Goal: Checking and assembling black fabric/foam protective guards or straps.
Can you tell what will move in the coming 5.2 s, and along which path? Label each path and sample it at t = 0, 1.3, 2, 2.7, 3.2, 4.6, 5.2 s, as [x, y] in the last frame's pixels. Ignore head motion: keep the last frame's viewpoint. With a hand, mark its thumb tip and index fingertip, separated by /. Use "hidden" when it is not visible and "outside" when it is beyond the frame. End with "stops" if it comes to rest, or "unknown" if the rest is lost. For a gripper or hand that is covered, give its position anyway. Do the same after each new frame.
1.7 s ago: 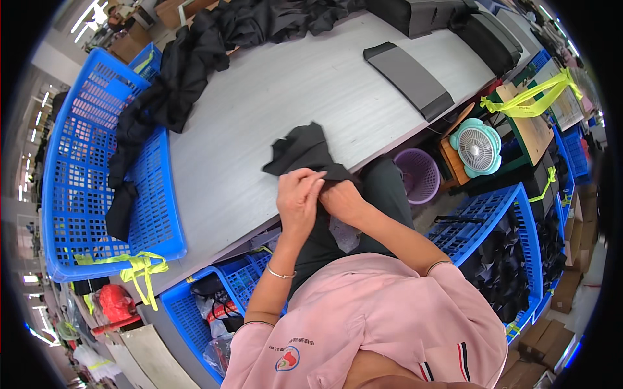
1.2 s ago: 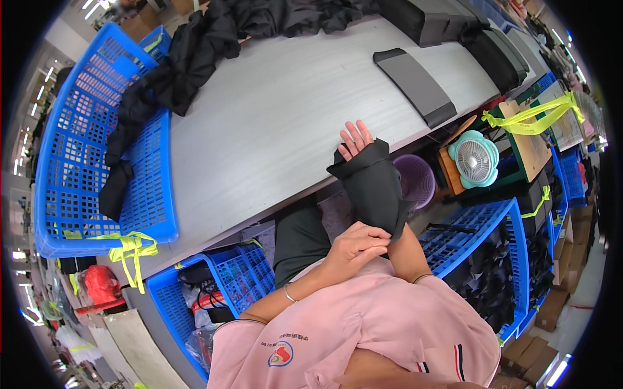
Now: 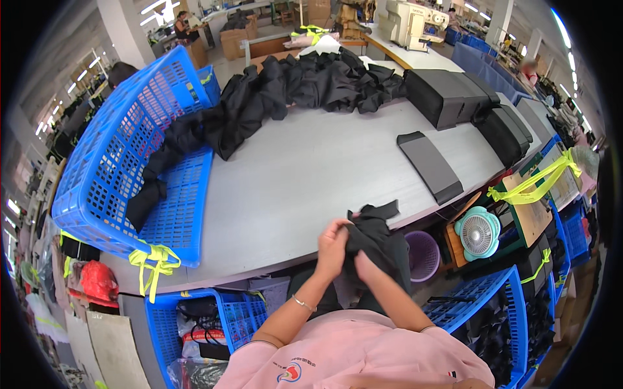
black fabric sleeve with strap loop: [375, 236] [356, 308] [377, 266] [360, 263] [307, 292] [319, 275] [334, 272]
left hand: [345, 228]/[349, 224] [347, 309]/[360, 301] [370, 281]/[367, 260] [350, 283]/[362, 278] [330, 232]/[325, 216] [341, 261]/[347, 243] [352, 274]/[358, 251]
right hand: [355, 239]/[353, 227] [328, 277]/[332, 279] [393, 233]/[391, 244] [334, 291]/[330, 280] [322, 326]/[326, 323] [354, 267]/[364, 240] [368, 255]/[368, 233]

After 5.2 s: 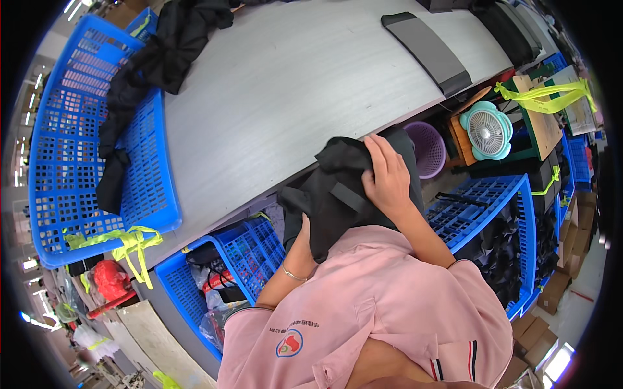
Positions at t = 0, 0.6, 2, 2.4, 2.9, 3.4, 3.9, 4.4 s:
black fabric sleeve with strap loop: [331, 194] [306, 164] [323, 109] [317, 104] [308, 87] stops
gray foam panel with black ends: [427, 53] [427, 53] [427, 53] [427, 53] [427, 53] [427, 53] [434, 44] [398, 175]
left hand: [354, 193]/[358, 162] [284, 169]/[295, 153] [310, 130]/[307, 122] [315, 135]/[312, 125] [302, 117]/[291, 108] [293, 130]/[270, 113] [353, 169]/[351, 157] [380, 175]/[407, 184]
right hand: [371, 164]/[367, 137] [366, 189]/[373, 180] [367, 120]/[342, 117] [333, 142]/[331, 135] [333, 129]/[344, 109] [407, 77]/[420, 63] [439, 65]/[442, 67] [398, 203]/[400, 204]

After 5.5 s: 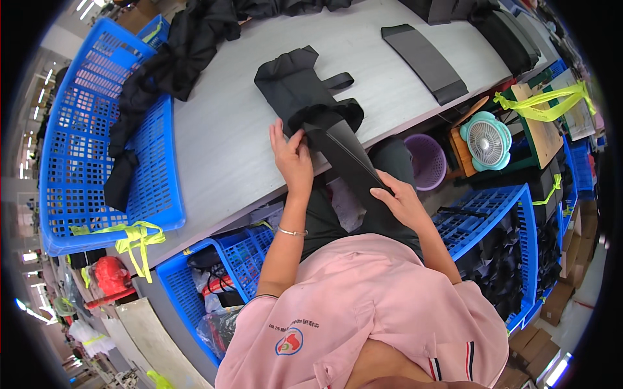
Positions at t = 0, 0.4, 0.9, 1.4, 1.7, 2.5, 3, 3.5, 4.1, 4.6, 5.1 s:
black fabric sleeve with strap loop: [304, 93] [333, 100] [360, 115] [361, 120] [359, 121] [352, 117] [354, 115] [330, 125] [350, 150] [376, 192] [377, 158]
left hand: [297, 142]/[298, 126] [358, 168]/[370, 159] [357, 173]/[343, 138] [344, 177]/[353, 145] [345, 185]/[358, 154] [335, 183]/[328, 156] [333, 182]/[338, 178] [351, 190]/[349, 178] [309, 184]/[319, 179] [342, 182]/[349, 173] [357, 162]/[372, 158]
right hand: [374, 191]/[370, 173] [359, 167]/[360, 156] [381, 128]/[366, 122] [374, 141]/[366, 133] [379, 137]/[367, 133] [359, 135]/[354, 126] [337, 166]/[332, 150] [324, 176]/[325, 156] [341, 205]/[348, 201] [414, 199]/[414, 181] [435, 234]/[430, 198]

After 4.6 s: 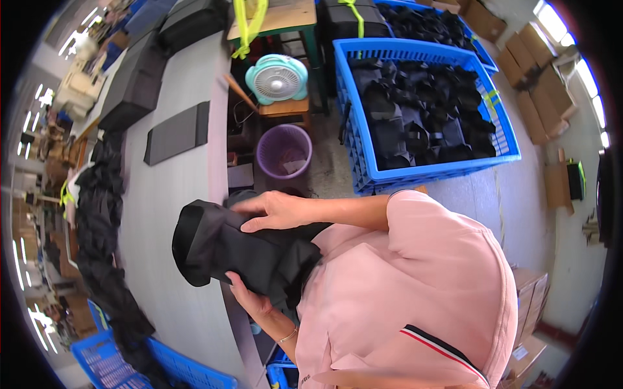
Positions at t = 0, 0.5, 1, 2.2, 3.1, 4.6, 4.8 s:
black fabric sleeve with strap loop: [243, 248] [228, 227] hidden hidden hidden hidden hidden
black fabric sleeve with strap loop: outside outside outside outside [176, 266] [207, 265] [210, 247]
left hand: [224, 274]/[229, 257] [213, 255]/[224, 233] [258, 230]/[253, 220] [183, 384]/outside [202, 266]/[194, 264] [188, 259]/[192, 258] [207, 254]/[208, 253]
right hand: [245, 228]/[238, 216] [295, 209]/[275, 190] [431, 134]/[426, 124] [290, 157]/[280, 145] [220, 260]/[206, 256] [233, 240]/[224, 222] [221, 232]/[212, 229]

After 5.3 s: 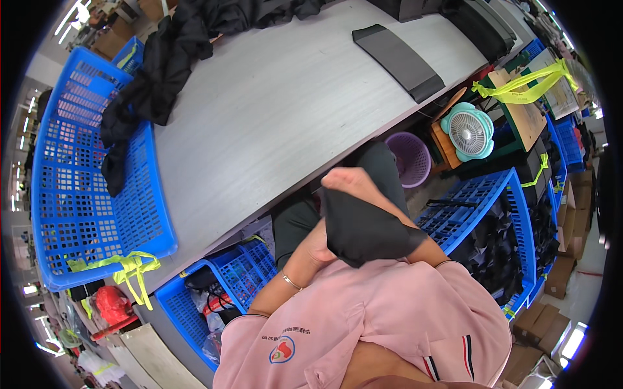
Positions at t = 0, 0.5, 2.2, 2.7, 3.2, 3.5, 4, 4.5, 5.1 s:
black fabric sleeve with strap loop: [368, 231] [317, 226] [305, 208] [306, 126] [323, 126] [328, 129] [298, 115] [299, 106] [298, 107]
left hand: [347, 209]/[361, 204] [322, 146]/[324, 137] [328, 181]/[323, 165] [287, 184]/[290, 174] [295, 135]/[304, 128] [296, 137]/[313, 131] [284, 142]/[275, 135] [284, 146]/[266, 128] [293, 168]/[271, 155]
right hand: [324, 181]/[324, 191] [315, 211]/[315, 206] [347, 204]/[343, 194] [355, 98]/[360, 83] [351, 139]/[333, 135] [367, 135]/[343, 130] [348, 129]/[353, 126] [343, 132]/[349, 119] [401, 76]/[407, 73]

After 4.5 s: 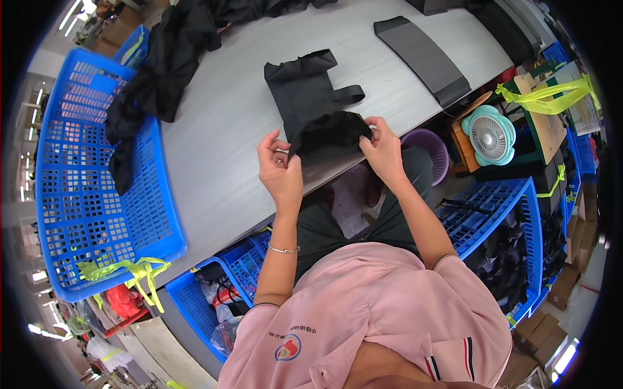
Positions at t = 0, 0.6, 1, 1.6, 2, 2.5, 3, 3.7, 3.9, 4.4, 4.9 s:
black fabric sleeve with strap loop: [313, 109] [312, 111] [312, 111] [312, 111] [312, 111] [321, 100] [367, 128] [366, 138] [365, 139] [369, 131] [357, 124]
gray foam panel with black ends: [423, 59] [422, 53] [406, 135] [398, 199] [378, 203] [367, 198] hidden hidden hidden hidden hidden
left hand: [297, 153]/[277, 133] [306, 178]/[283, 163] [363, 181]/[384, 179] [404, 201]/[410, 181] [386, 204]/[382, 184] [333, 160]/[341, 146] [357, 211]/[337, 178] [357, 197]/[366, 172] [357, 204]/[367, 175] [356, 201]/[352, 177] [332, 193]/[337, 186]
right hand: [360, 137]/[367, 123] [423, 76]/[429, 72] [400, 176]/[404, 174] [420, 237]/[420, 238] [395, 227]/[395, 204] [369, 193]/[367, 175] [379, 146]/[373, 130] [390, 146]/[374, 140] [391, 146]/[373, 141] [392, 143]/[377, 133] [346, 179]/[345, 167]

